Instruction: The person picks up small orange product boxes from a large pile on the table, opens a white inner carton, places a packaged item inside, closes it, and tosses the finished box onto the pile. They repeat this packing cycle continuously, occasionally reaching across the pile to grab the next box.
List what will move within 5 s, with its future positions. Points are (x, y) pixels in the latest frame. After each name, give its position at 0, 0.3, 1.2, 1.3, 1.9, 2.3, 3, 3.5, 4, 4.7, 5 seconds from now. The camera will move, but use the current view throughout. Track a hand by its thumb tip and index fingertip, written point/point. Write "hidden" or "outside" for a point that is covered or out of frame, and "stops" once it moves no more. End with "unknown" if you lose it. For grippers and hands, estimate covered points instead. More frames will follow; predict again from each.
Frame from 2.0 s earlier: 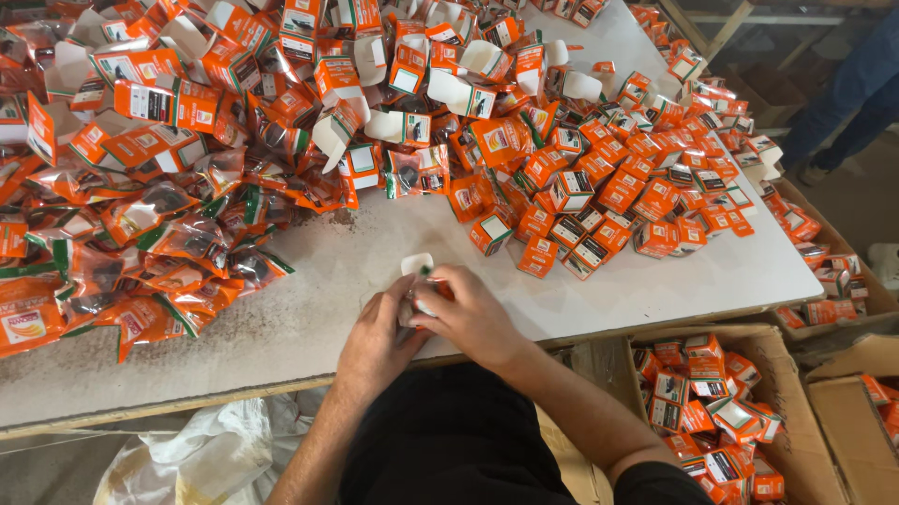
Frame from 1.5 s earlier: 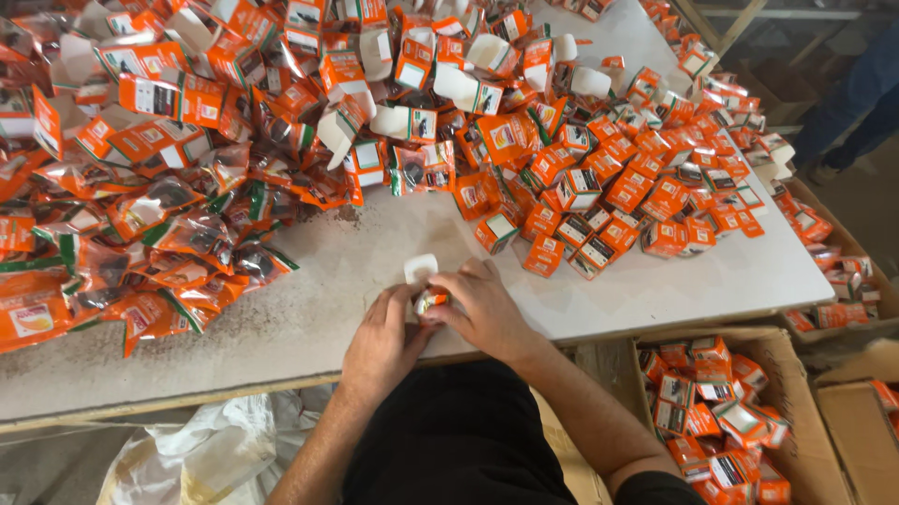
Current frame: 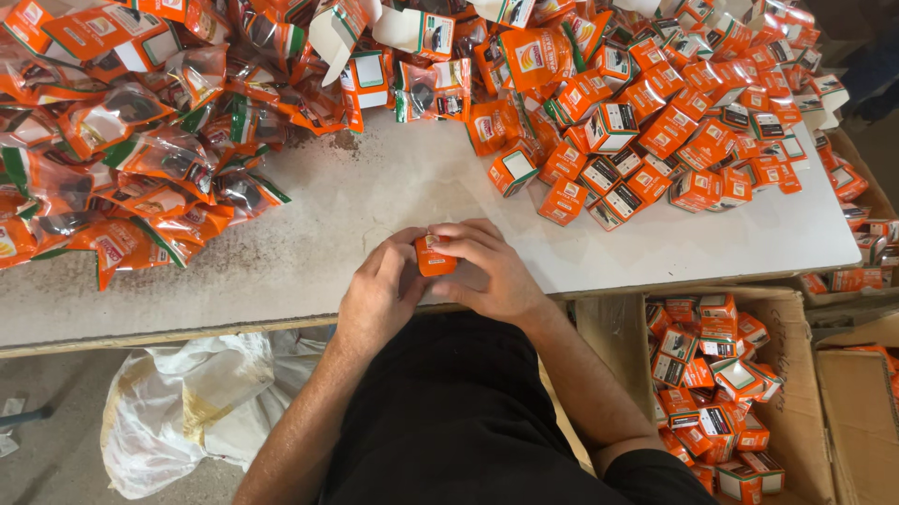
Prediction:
small orange carton: (435, 255) (437, 243) (522, 162) stops
small orange carton: (368, 77) (368, 77) hidden hidden (343, 236) (410, 212) (415, 267) (420, 249) (421, 227) stops
orange and clear plastic packet: (433, 91) (433, 91) (433, 91) (410, 61) (414, 266) (443, 265) (456, 264) (461, 242) (453, 247) (413, 221) (410, 232)
left hand: (429, 278)/(411, 257) (433, 269)/(422, 241) (336, 91)/(367, 50) (334, 81)/(350, 50) (385, 243)/(321, 215) (425, 245)/(392, 180) (376, 289)/(389, 261) (376, 275)/(389, 250) (417, 254)/(399, 211) (412, 259)/(397, 202) (414, 263)/(406, 221)
right hand: (440, 289)/(439, 249) (441, 256)/(433, 238) (438, 179)/(440, 151) (397, 134)/(398, 98) (423, 283)/(424, 260) (429, 270)/(432, 239) (440, 272)/(422, 244) (449, 247)/(442, 225) (465, 262)/(459, 206) (429, 276)/(420, 229) (431, 247)/(418, 219)

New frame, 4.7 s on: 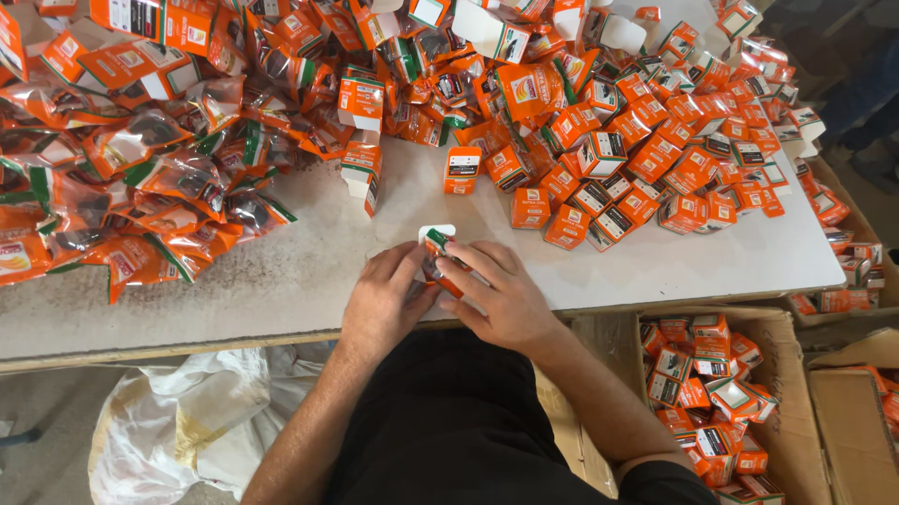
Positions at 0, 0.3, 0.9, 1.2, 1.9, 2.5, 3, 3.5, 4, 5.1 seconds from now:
small orange carton: (435, 264) (436, 260) (440, 255) (443, 258) (442, 276) (445, 278) (445, 270) (596, 166) (610, 177) (610, 177)
small orange carton: (461, 170) (461, 170) (461, 170) (461, 170) (461, 170) (461, 170) (461, 170) (465, 176) (364, 275) (429, 279)
left hand: (434, 291)/(423, 242) (435, 295)/(429, 257) (436, 291)/(433, 263) (435, 292)/(439, 268) (436, 296)/(421, 258) (434, 299)/(424, 262) (433, 302)/(433, 290) (472, 195)/(466, 174) (378, 297)/(362, 262) (446, 307)/(415, 275)
right hand: (450, 306)/(444, 266) (450, 280)/(440, 256) (446, 277)/(444, 254) (458, 277)/(458, 243) (445, 291)/(443, 268) (449, 296)/(444, 270) (453, 300)/(442, 279) (579, 184)/(585, 165) (453, 167)/(467, 124) (483, 275)/(480, 269)

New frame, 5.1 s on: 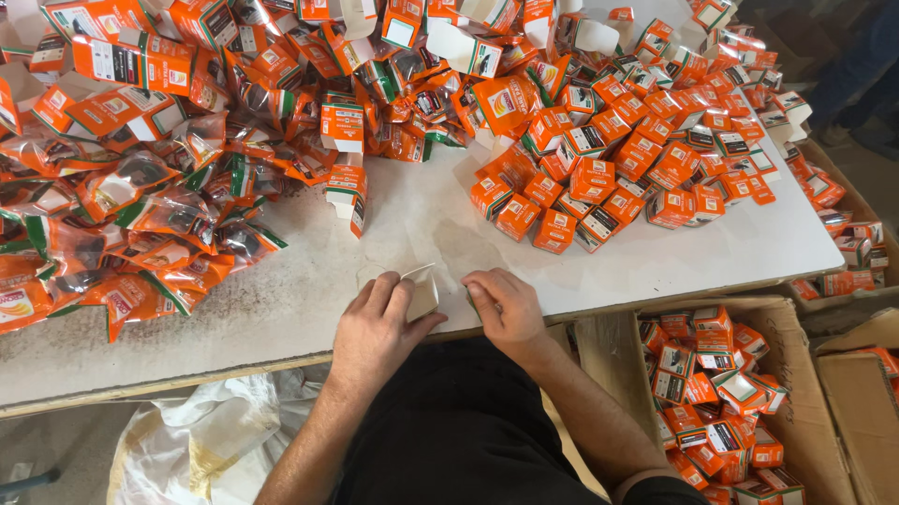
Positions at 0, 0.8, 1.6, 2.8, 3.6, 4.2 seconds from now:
small orange carton: (419, 293) (425, 303) (428, 279) (425, 287) (422, 274) (420, 287)
left hand: (438, 320)/(405, 290) (401, 320)/(403, 305) (429, 312)/(413, 259) (436, 312)/(417, 280) (421, 307)/(418, 288) (416, 310)/(392, 286)
right hand: (473, 285)/(469, 279) (440, 282)/(437, 268) (491, 254)/(499, 269) (436, 282)/(433, 271) (443, 298)/(432, 283) (430, 309)/(419, 280)

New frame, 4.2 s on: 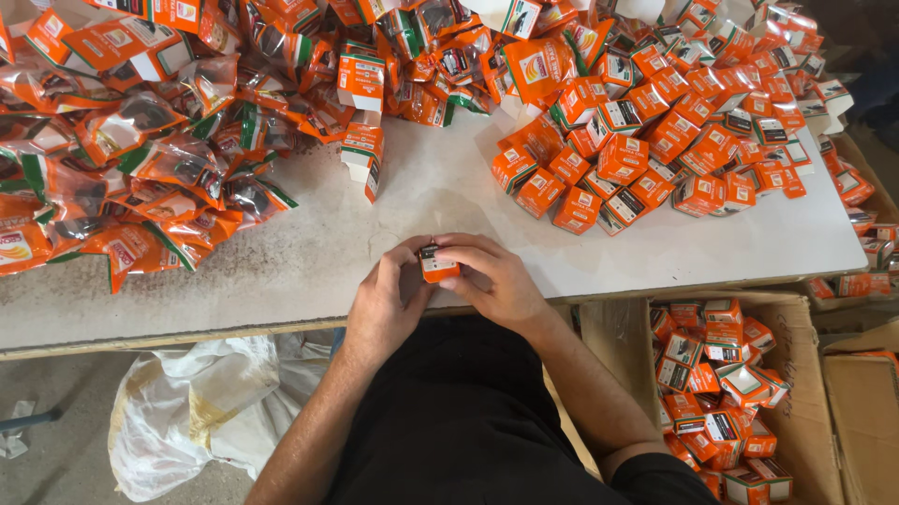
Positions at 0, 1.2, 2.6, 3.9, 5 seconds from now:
small orange carton: (438, 262) (551, 210) (567, 150) stops
small orange carton: (362, 154) (368, 160) (448, 265) (424, 246) (439, 239)
orange and clear plastic packet: hidden hidden (479, 265) (424, 250) hidden
left hand: (429, 285)/(408, 259) (335, 186)/(385, 154) (428, 255)/(421, 254) (429, 285)/(420, 234) (434, 283)/(432, 255)
right hand: (446, 285)/(437, 254) (540, 216)/(553, 201) (453, 258)/(471, 228) (447, 280)/(425, 249) (445, 269)/(440, 237)

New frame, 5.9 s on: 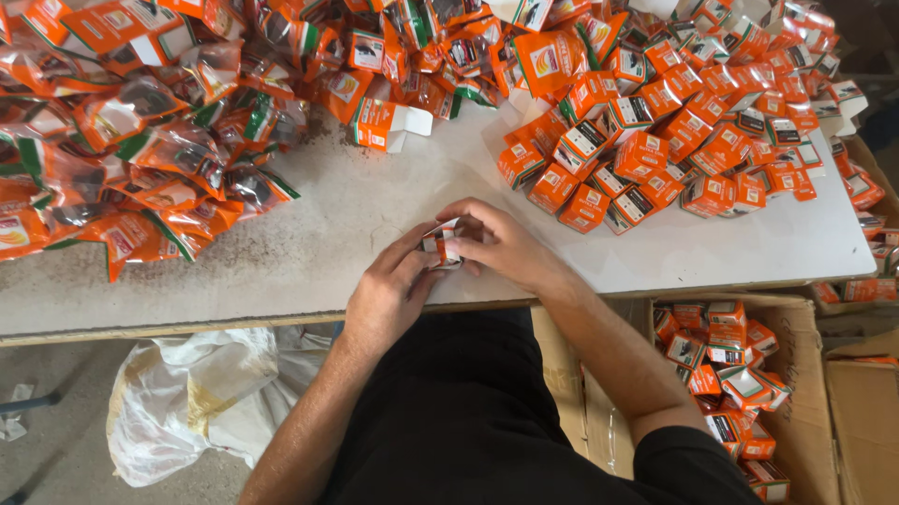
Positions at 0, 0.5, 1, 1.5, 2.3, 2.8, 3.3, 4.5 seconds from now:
small orange carton: (442, 247) (446, 253) (436, 247) (523, 208) stops
small orange carton: (381, 125) (381, 125) (381, 125) (381, 125) (381, 125) (389, 129) (431, 263) (430, 240)
orange and clear plastic packet: hidden hidden hidden hidden (412, 206) (448, 255) (471, 259) (511, 261)
left hand: (440, 277)/(432, 260) (433, 272)/(422, 262) (431, 273)/(430, 255) (234, 187)/(236, 154) (383, 236)/(387, 224) (377, 133)/(406, 105) (422, 291)/(411, 263) (431, 269)/(422, 221)
right hand: (450, 245)/(439, 224) (452, 281)/(441, 244) (446, 266)/(433, 244) (525, 214)/(531, 190) (410, 293)/(429, 225) (450, 256)/(440, 243) (450, 259)/(467, 236) (489, 278)/(515, 225)

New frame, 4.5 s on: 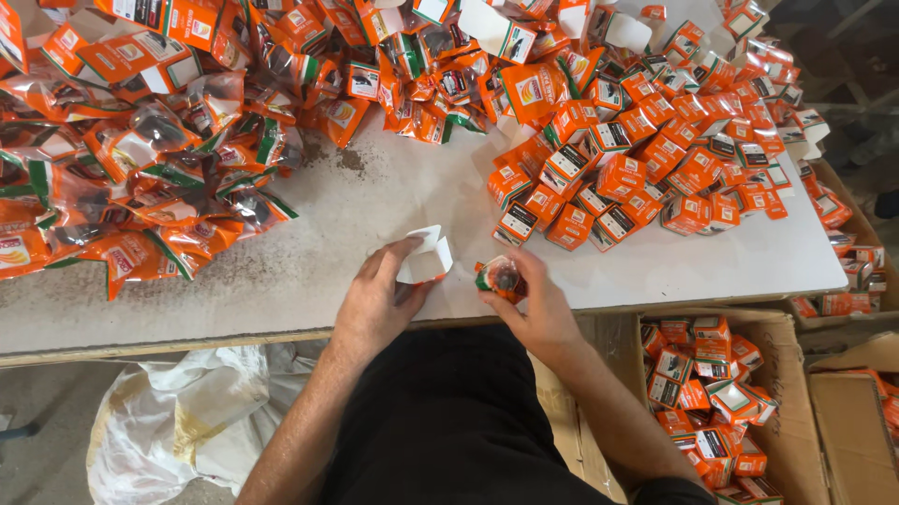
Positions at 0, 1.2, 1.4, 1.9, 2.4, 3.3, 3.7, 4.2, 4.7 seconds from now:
small orange carton: (424, 258) (428, 258) (428, 257) (422, 257) (429, 266) (426, 263) (578, 207) (578, 190) (578, 190)
orange and clear plastic packet: (501, 278) (429, 265) (434, 262) hidden hidden hidden hidden hidden hidden
orange and clear plastic packet: hidden hidden hidden hidden hidden hidden hidden (476, 137) (410, 259)
left hand: (425, 287)/(416, 240) (427, 294)/(405, 254) (428, 291)/(421, 268) (424, 295)/(425, 275) (429, 292)/(418, 279) (421, 296)/(419, 286) (465, 182)/(482, 149) (475, 150)/(469, 144) outside
right hand: (481, 295)/(505, 243) (434, 260)/(439, 225) (427, 253)/(434, 230) (435, 282)/(433, 246) (438, 269)/(444, 236) (437, 295)/(420, 271) (553, 235)/(557, 204) (481, 257)/(510, 211) (407, 292)/(414, 278)

